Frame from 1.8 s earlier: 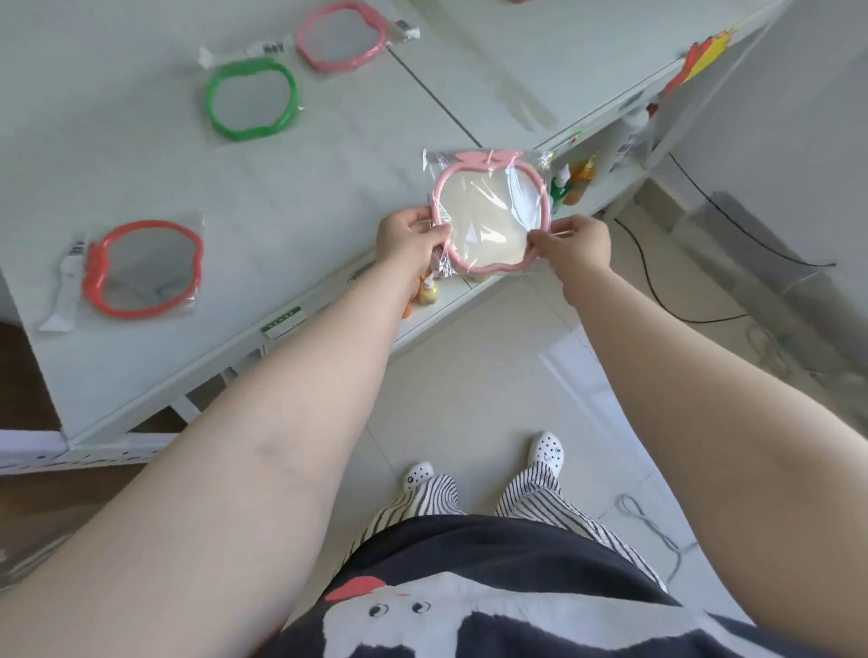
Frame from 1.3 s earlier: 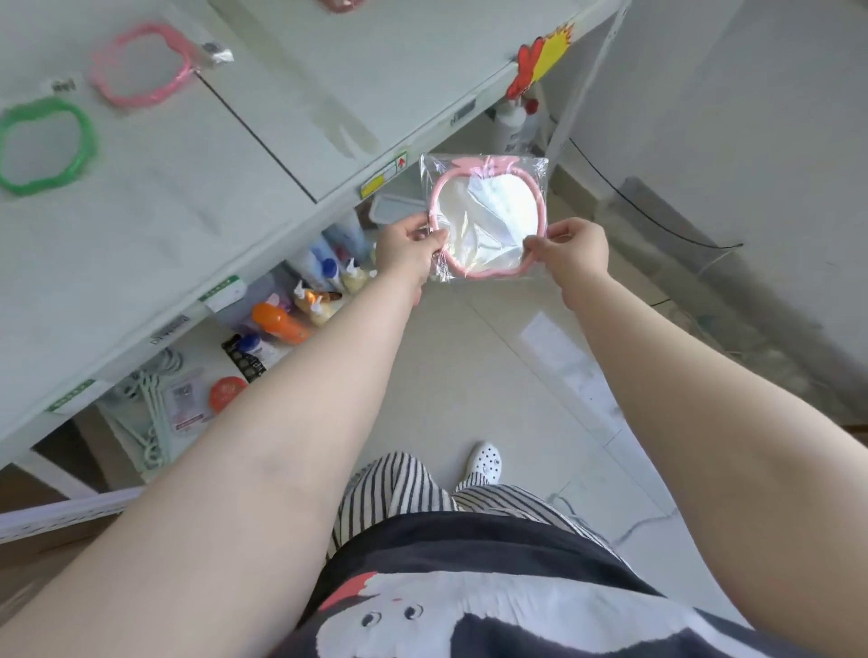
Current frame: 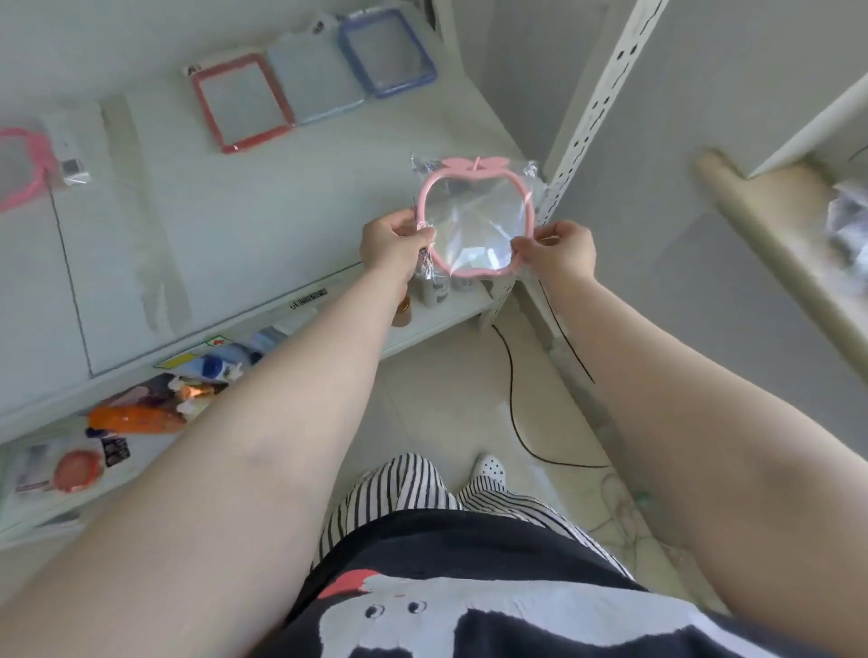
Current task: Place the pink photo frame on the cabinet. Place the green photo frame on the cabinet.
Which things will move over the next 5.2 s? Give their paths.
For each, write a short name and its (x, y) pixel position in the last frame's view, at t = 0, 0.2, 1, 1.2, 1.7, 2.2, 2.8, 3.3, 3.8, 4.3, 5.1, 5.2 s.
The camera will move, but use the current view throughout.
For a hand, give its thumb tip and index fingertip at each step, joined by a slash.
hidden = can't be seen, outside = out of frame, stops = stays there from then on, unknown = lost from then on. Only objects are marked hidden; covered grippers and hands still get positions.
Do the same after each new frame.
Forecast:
light pink apple-shaped frame: (475, 221) (457, 198) (431, 110) (438, 140) (437, 143) (437, 152) (435, 144) (436, 140) stops
left hand: (432, 235)/(427, 218) (416, 216)/(411, 201) (403, 136)/(392, 128) (411, 162)/(399, 157) (380, 107)/(352, 115) (385, 123)/(381, 107) (399, 137)/(374, 110) (402, 136)/(374, 110) (408, 141)/(378, 110) (373, 195)/(342, 161) (103, 475)/(94, 428) (55, 499)/(53, 462)
right hand: (515, 242)/(528, 240) (501, 210)/(510, 207) (467, 113)/(476, 106) (471, 144)/(479, 141) (462, 78)/(465, 102) (454, 90)/(454, 88) (452, 116)/(465, 96) (456, 125)/(469, 97) (457, 120)/(470, 96) (422, 168)/(413, 136) (203, 397)/(176, 367) (172, 411)/(143, 382)

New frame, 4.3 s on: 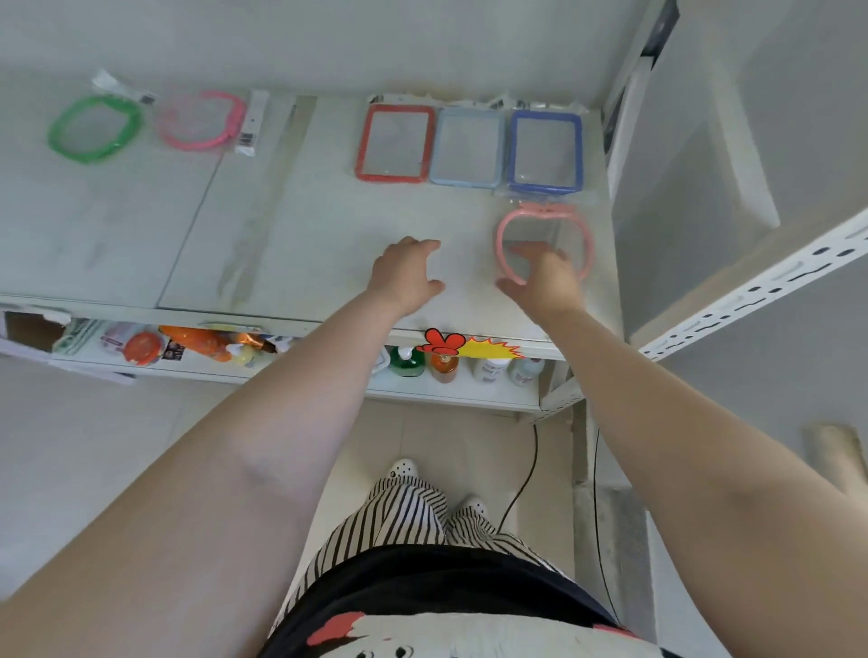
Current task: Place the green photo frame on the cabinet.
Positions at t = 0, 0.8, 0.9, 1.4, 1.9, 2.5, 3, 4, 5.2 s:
green apple-shaped frame: (95, 128) (95, 128) (95, 128) (95, 128) (95, 128) (95, 128) (93, 128) outside (195, 361)
left hand: (442, 281)/(434, 238) (102, 400)/(121, 358) (63, 398)/(81, 367) (7, 311)/(26, 267) (8, 225)/(26, 193) outside/(6, 121) (54, 135)/(61, 127) outside (133, 377)/(157, 352)
right hand: (500, 280)/(510, 246) (204, 381)/(202, 343) (176, 378)/(174, 342) (94, 293)/(90, 261) (77, 226)/(81, 195) (46, 163)/(62, 134) (87, 138)/(133, 131) outside/(5, 182) (207, 413)/(243, 402)

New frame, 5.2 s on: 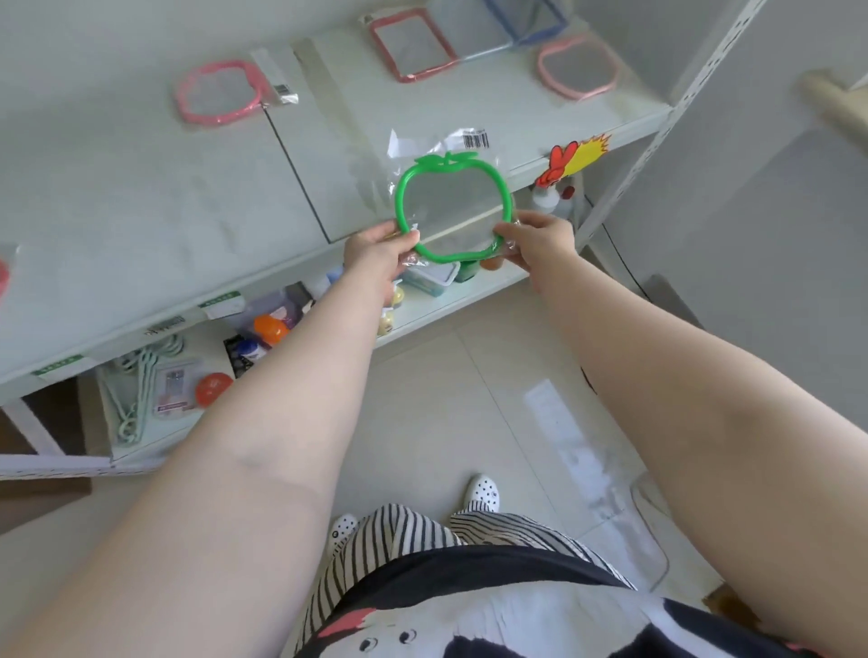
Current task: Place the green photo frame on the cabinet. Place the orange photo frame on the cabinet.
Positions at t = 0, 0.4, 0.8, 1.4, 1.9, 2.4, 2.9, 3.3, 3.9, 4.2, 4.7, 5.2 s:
green apple-shaped frame: (454, 209) (517, 166) (531, 107) (512, 80) (516, 86) (508, 92) stops
left hand: (422, 240)/(411, 226) (488, 190)/(476, 180) (505, 135)/(494, 130) (501, 97)/(483, 103) (503, 103)/(484, 108) (496, 107)/(470, 100) (497, 108)/(478, 99) (498, 112)/(475, 100) (484, 109)/(453, 101) (456, 142)/(431, 126) (354, 283)/(342, 253) (265, 369)/(257, 342)
right hand: (495, 233)/(503, 224) (557, 187)/(562, 178) (568, 120)/(575, 114) (549, 83)/(551, 76) (549, 87)/(560, 77) (551, 78)/(557, 69) (549, 83)/(556, 78) (549, 82)/(555, 78) (540, 78)/(544, 65) (498, 116)/(491, 101) (417, 242)/(397, 222) (334, 314)/(313, 303)

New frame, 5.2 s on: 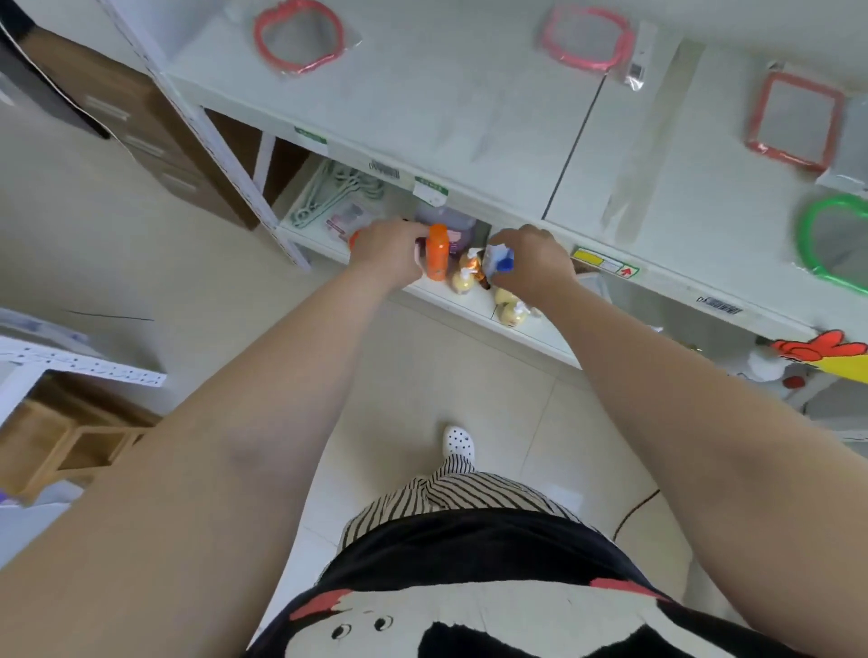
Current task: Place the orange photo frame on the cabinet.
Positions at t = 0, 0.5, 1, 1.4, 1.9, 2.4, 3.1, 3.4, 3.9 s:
orange apple-shaped frame: (298, 35) (298, 35) (298, 35) (298, 35) (305, 37) (328, 50) (424, 99) (508, 171) (617, 205)
left hand: (415, 262)/(429, 239) (330, 210)/(338, 179) (244, 141)/(254, 115) (244, 81)/(250, 53) (252, 29)/(241, 30) (273, 37)/(266, 40) (369, 67)/(379, 64) (454, 138)/(464, 127) (566, 171)/(577, 158)
right hand: (496, 275)/(490, 252) (405, 207)/(399, 179) (327, 149)/(334, 121) (313, 89)/(324, 62) (311, 33)/(325, 11) (329, 25)/(357, 14) (437, 94)/(453, 95) (524, 183)/(540, 183) (643, 249)/(667, 225)

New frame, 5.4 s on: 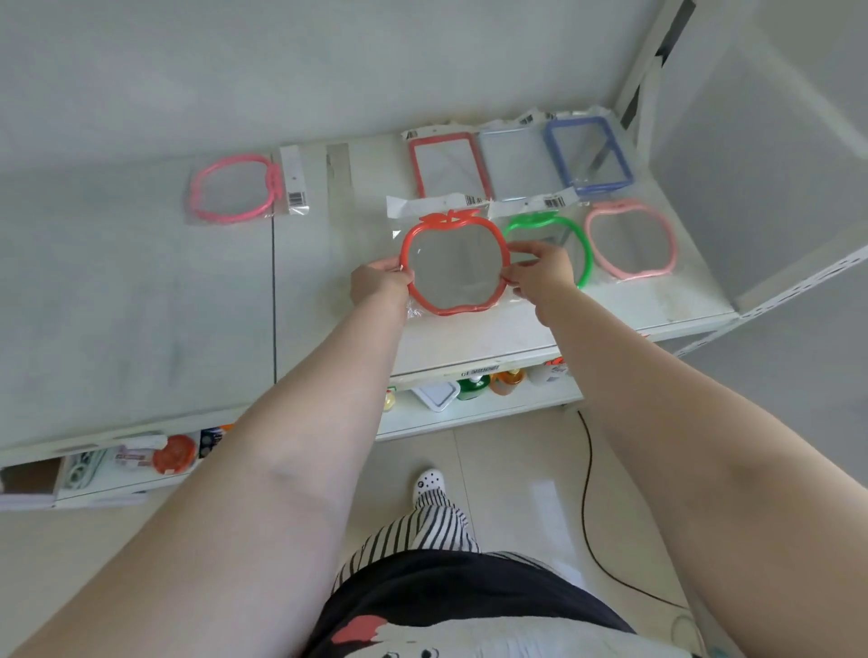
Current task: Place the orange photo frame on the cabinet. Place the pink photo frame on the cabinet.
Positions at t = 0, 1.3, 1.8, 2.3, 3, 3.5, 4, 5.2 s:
left hand: (414, 277)/(404, 259) (417, 278)/(410, 274) (417, 277)/(410, 275) (416, 276)/(408, 274) (404, 273)/(383, 266) (339, 405)/(323, 362) (173, 487)/(163, 438) (114, 266)/(115, 237)
right hand: (508, 277)/(506, 251) (496, 274)/(504, 261) (496, 270)/(505, 261) (494, 271)/(505, 261) (492, 264)/(505, 251) (414, 374)/(413, 337) (253, 447)/(251, 408) (185, 271)/(203, 245)

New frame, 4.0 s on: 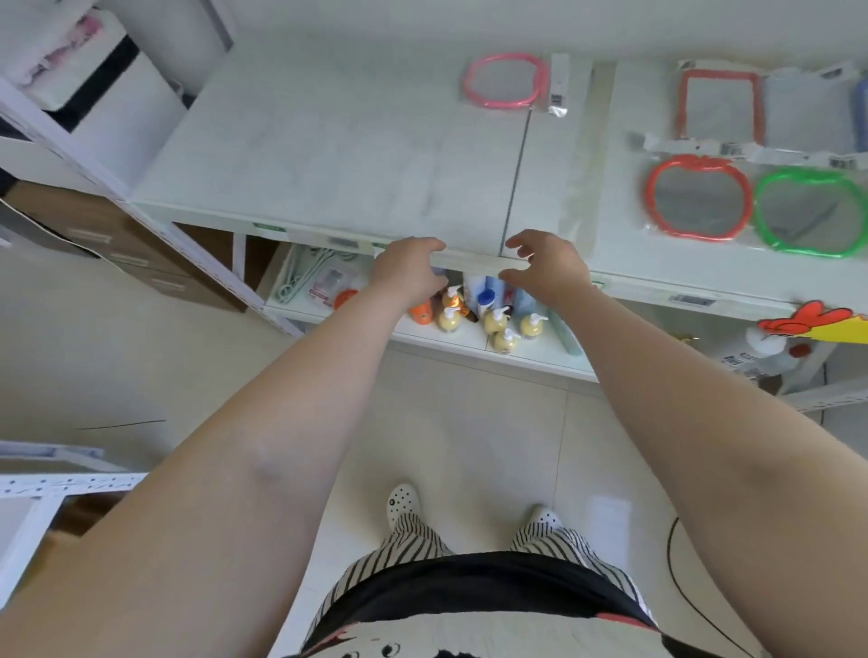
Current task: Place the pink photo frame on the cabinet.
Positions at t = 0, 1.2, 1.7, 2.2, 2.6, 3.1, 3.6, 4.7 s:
bright pink apple-shaped frame: (505, 81) (505, 81) (509, 81) (494, 97) (499, 111) (520, 134) (534, 197) (589, 182)
left hand: (443, 275)/(441, 240) (430, 107)/(432, 87) (479, 89)/(478, 83) (474, 104)/(488, 105) (454, 97)/(446, 87) (464, 127)/(465, 128) (482, 194)/(474, 185) (557, 176)/(552, 173)
right hand: (504, 271)/(507, 243) (480, 125)/(496, 109) (514, 100)/(520, 113) (510, 106)/(508, 112) (514, 121)/(516, 117) (550, 134)/(556, 134) (570, 216)/(576, 200) (641, 190)/(645, 181)

